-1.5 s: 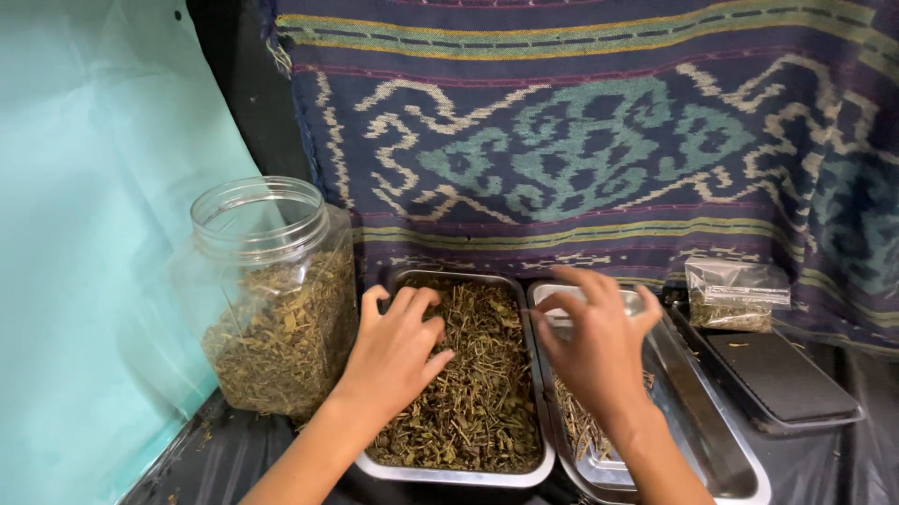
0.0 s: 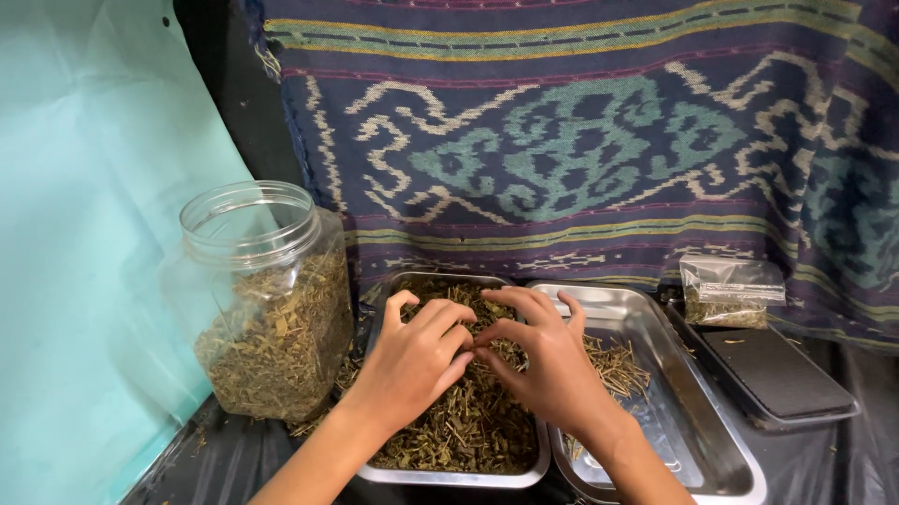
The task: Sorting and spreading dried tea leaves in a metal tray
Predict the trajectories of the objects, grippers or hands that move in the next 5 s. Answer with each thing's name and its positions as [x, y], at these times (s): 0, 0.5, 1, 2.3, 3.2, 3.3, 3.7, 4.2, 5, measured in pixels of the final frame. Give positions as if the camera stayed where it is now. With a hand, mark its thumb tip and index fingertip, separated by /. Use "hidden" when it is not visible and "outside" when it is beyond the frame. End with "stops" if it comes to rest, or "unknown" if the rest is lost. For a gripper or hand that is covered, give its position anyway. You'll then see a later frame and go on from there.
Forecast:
left hand: [470, 358]/[469, 342] [442, 330]/[440, 329] [454, 348]/[456, 345] [474, 355]/[472, 343] [473, 350]/[469, 345] [473, 349]/[469, 346] [473, 354]/[473, 345] [474, 359]/[473, 351] [466, 351]/[466, 344]
right hand: [478, 356]/[479, 350] [571, 309]/[570, 306] [491, 384]/[485, 357] [485, 356]/[487, 356] [495, 353]/[496, 352] [494, 350]/[496, 350] [493, 351]/[497, 347] [501, 344]/[501, 341] [503, 343]/[503, 340]

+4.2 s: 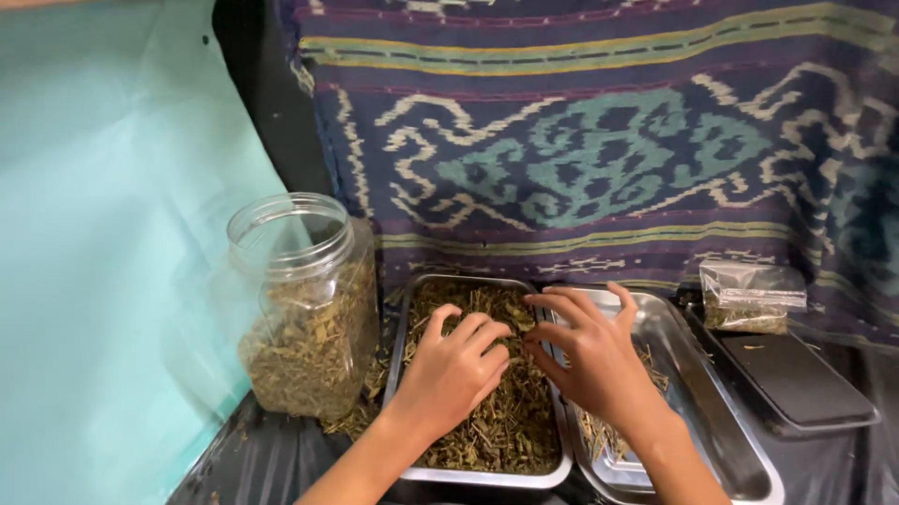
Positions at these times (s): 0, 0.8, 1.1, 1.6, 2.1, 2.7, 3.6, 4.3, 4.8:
dried tea sprig: [514, 352] [505, 342] [502, 344] [497, 347] [495, 345] [512, 355] [501, 341] [514, 354] [501, 346]
left hand: [503, 362]/[501, 355] [494, 355]/[494, 347] [495, 350]/[492, 347] [489, 352]/[491, 345] [490, 349]/[491, 343] [504, 358]/[503, 350] [493, 346]/[497, 339] [510, 358]/[510, 350] [494, 351]/[499, 342]
right hand: [529, 349]/[529, 346] [531, 349]/[531, 346] [536, 347]/[535, 345] [551, 342]/[560, 343] [573, 340]/[587, 354] [525, 364]/[528, 362] [580, 335]/[592, 337] [514, 361]/[516, 353] [576, 332]/[582, 330]

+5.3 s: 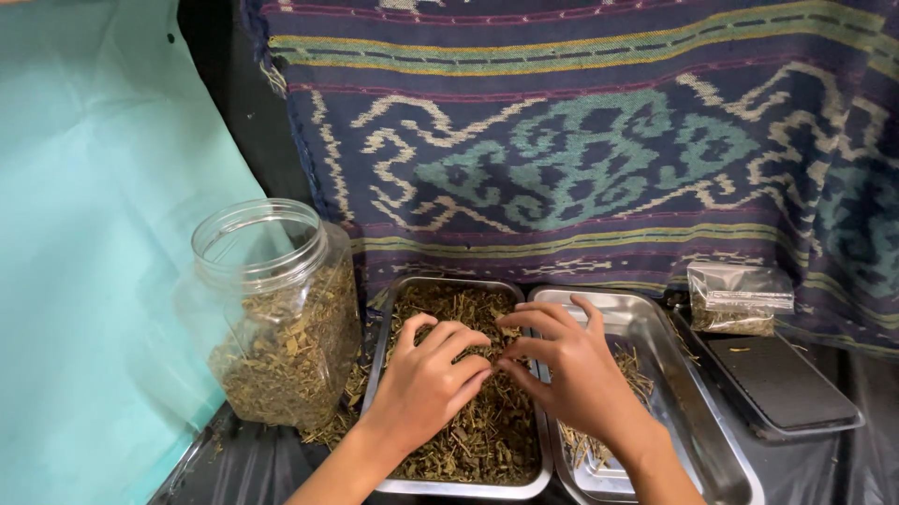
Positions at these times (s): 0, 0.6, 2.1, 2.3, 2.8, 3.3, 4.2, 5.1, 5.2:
dried tea sprig: [494, 365] [466, 352] [494, 363] [499, 366] [464, 320] hidden hidden hidden hidden
left hand: [486, 372]/[486, 366] [462, 354]/[463, 349] [485, 372]/[483, 359] [493, 375]/[492, 344] [461, 332]/[462, 319] [274, 241]/[288, 256] [462, 389]/[474, 363] [454, 357]/[449, 360] [454, 358]/[451, 358]
right hand: [501, 367]/[506, 367] [577, 360]/[579, 355] [508, 370]/[512, 371] [505, 374]/[509, 374] [515, 367]/[517, 362] [509, 375]/[512, 367] [510, 380]/[505, 367] [498, 389]/[497, 372] [495, 397]/[486, 370]

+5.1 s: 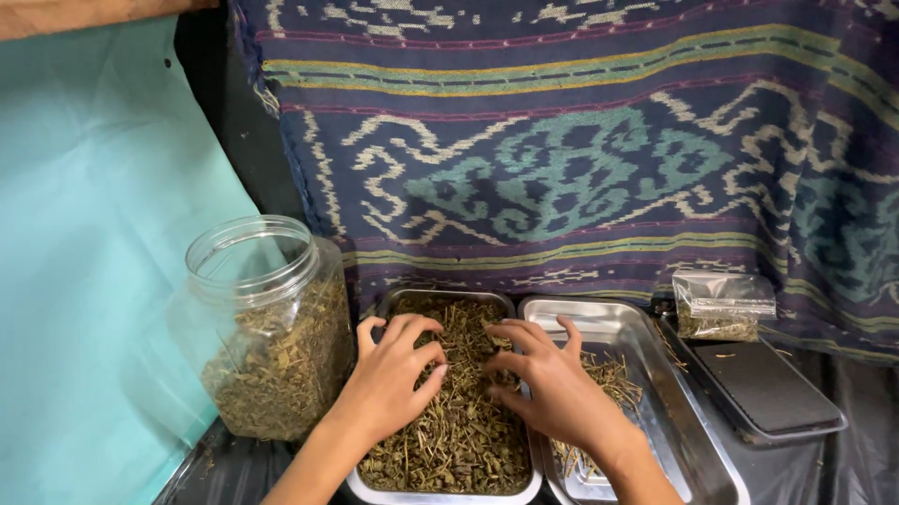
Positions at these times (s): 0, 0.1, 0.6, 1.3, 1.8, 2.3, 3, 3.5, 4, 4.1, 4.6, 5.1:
small dried tea leaf: hidden hidden hidden hidden hidden hidden hidden hidden [475, 379] [478, 382] [374, 277] hidden
left hand: [443, 367]/[439, 371] [443, 369]/[441, 369] [446, 372]/[446, 365] [431, 403]/[427, 399] [466, 392]/[462, 381] [456, 382]/[452, 375] [447, 398]/[438, 383] [449, 381]/[445, 383] [470, 388]/[473, 376] [479, 396]/[473, 377] [363, 275]/[363, 284] [333, 283]/[340, 281]
right hand: [487, 398]/[486, 382] [484, 407]/[475, 380] [492, 380]/[494, 378] [489, 385]/[486, 372] [476, 391]/[481, 387] [522, 368]/[516, 361] [536, 358]/[545, 364] [510, 376]/[507, 364] [480, 391]/[484, 383] stops

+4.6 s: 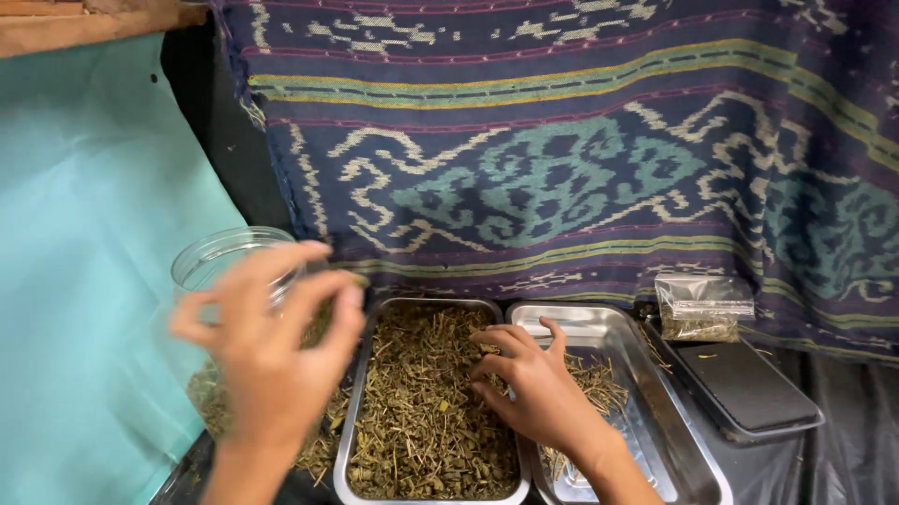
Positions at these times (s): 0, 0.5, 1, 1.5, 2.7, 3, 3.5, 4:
left hand: [349, 279]/[349, 289] [321, 288]/[327, 286] [439, 383]/[434, 345] [428, 370]/[431, 366] [442, 398]/[439, 387] [445, 399]/[427, 385] [428, 403]/[424, 397] [406, 314]/[400, 306]

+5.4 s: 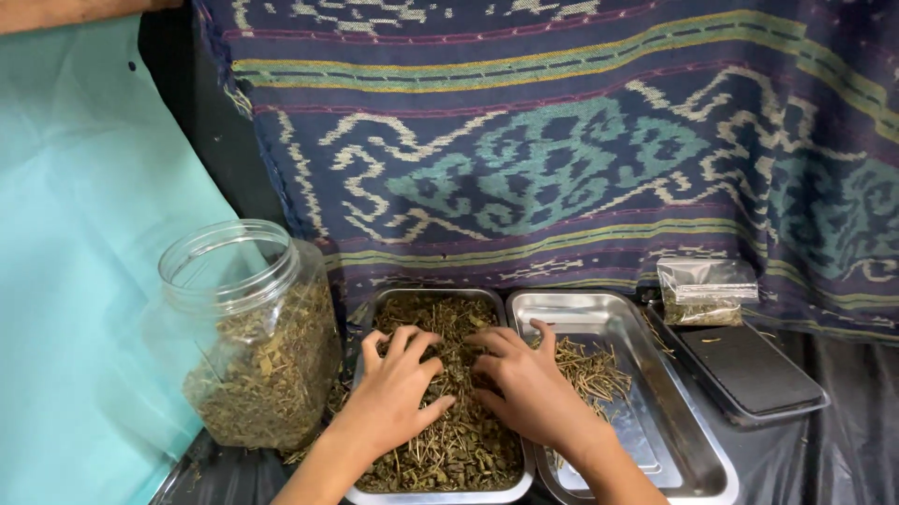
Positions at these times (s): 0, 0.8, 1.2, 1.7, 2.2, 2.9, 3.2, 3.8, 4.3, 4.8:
thin dried tea stem: hidden hidden hidden hidden hidden hidden hidden [462, 376] [469, 367] [534, 353]
left hand: [453, 401]/[434, 378] [439, 368]/[439, 365] [440, 387]/[436, 379] [452, 379]/[447, 365] [432, 358]/[436, 354] [443, 370]/[444, 362] [468, 391]/[463, 365] [458, 380]/[456, 368] [457, 374]/[455, 369] [441, 375]/[439, 373]
right hand: [474, 394]/[479, 380] [478, 380]/[476, 367] [474, 382]/[475, 373] [477, 377]/[479, 370] [531, 357]/[530, 343] [477, 387]/[476, 382] [473, 381]/[474, 378] [464, 388]/[465, 374] [481, 373]/[478, 366] [544, 359]/[543, 355]

